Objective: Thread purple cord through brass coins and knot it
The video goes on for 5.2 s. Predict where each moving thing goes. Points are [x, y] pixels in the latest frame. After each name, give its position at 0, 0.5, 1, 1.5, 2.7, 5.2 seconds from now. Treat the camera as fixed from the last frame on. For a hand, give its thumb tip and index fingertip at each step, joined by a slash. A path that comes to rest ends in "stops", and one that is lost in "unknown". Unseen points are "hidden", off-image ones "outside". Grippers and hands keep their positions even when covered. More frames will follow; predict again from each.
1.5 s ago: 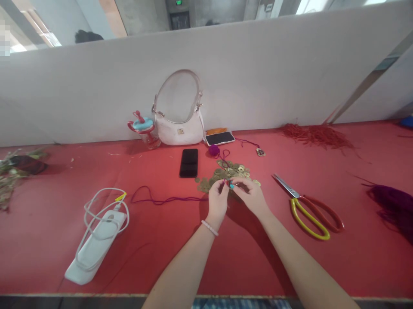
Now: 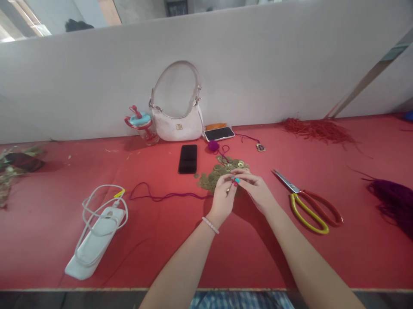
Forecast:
long purple cord: [176, 195] [176, 195] [176, 195] [177, 195] [178, 195] [275, 216]
brass coin: [234, 179] [237, 182] [240, 186] [239, 186] [242, 187] [208, 193]
left hand: [236, 182]/[243, 186] [240, 184]/[246, 194] [246, 189]/[250, 203] [247, 189]/[256, 202] [249, 190]/[253, 206] [209, 197]/[212, 188]
right hand: [237, 179]/[233, 179] [238, 183]/[235, 182] [241, 187]/[236, 187] [241, 186]/[237, 188] [242, 189]/[235, 192] [390, 132]/[349, 133]

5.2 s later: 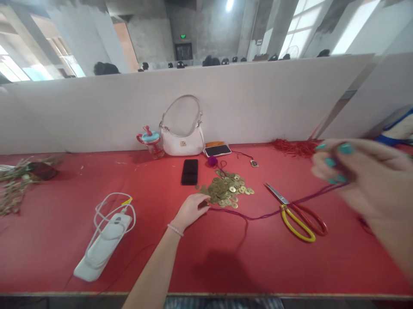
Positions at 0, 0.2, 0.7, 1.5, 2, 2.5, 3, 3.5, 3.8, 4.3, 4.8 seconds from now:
long purple cord: [261, 217] [251, 223] [209, 201] [223, 220] [223, 224] stops
left hand: [209, 206]/[212, 198] [208, 201]/[213, 194] [214, 203]/[215, 200] [194, 188]/[193, 190] [199, 195]/[203, 193] [201, 195]/[204, 194] [202, 193]/[204, 193] [204, 195]/[206, 194] [204, 194]/[205, 194] [204, 194]/[206, 194] [206, 197]/[208, 197]
right hand: [314, 153]/[297, 153] [238, 183]/[233, 186] [212, 194]/[205, 193] [221, 196]/[220, 188] [223, 194]/[220, 193] [223, 189]/[220, 190] [217, 194]/[214, 195] stops

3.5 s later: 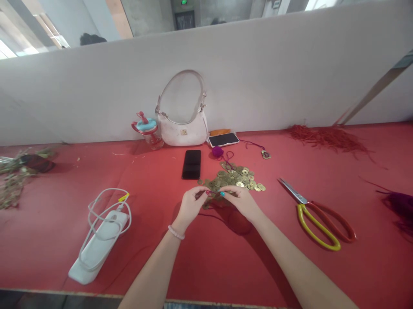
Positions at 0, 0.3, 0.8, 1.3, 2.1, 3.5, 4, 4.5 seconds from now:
left hand: [208, 192]/[210, 191] [207, 191]/[209, 191] [208, 192]/[209, 191] [210, 195]/[212, 194] [213, 200]/[216, 197] [211, 196]/[214, 195] [210, 195]/[213, 193] [212, 199]/[216, 196]

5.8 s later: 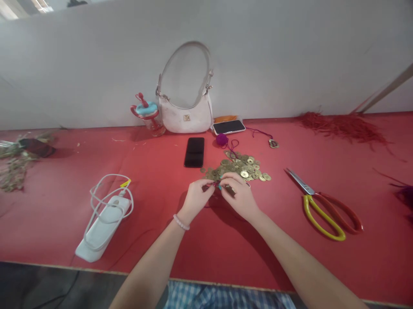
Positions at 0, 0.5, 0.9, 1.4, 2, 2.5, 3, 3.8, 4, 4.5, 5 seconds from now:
long purple cord: [218, 196] [219, 186] [217, 189] [218, 190] [219, 189] [219, 188] [215, 189] [217, 189] [217, 189] [218, 187] [217, 185]
right hand: [224, 187]/[220, 188] [225, 183]/[223, 182] [227, 186]/[224, 186] [224, 183]/[223, 184] [223, 182]/[222, 181] [223, 182]/[222, 180] [223, 189]/[220, 187] [225, 186]/[220, 187] [225, 185]/[220, 185] [226, 184]/[221, 185] [228, 185]/[224, 186]

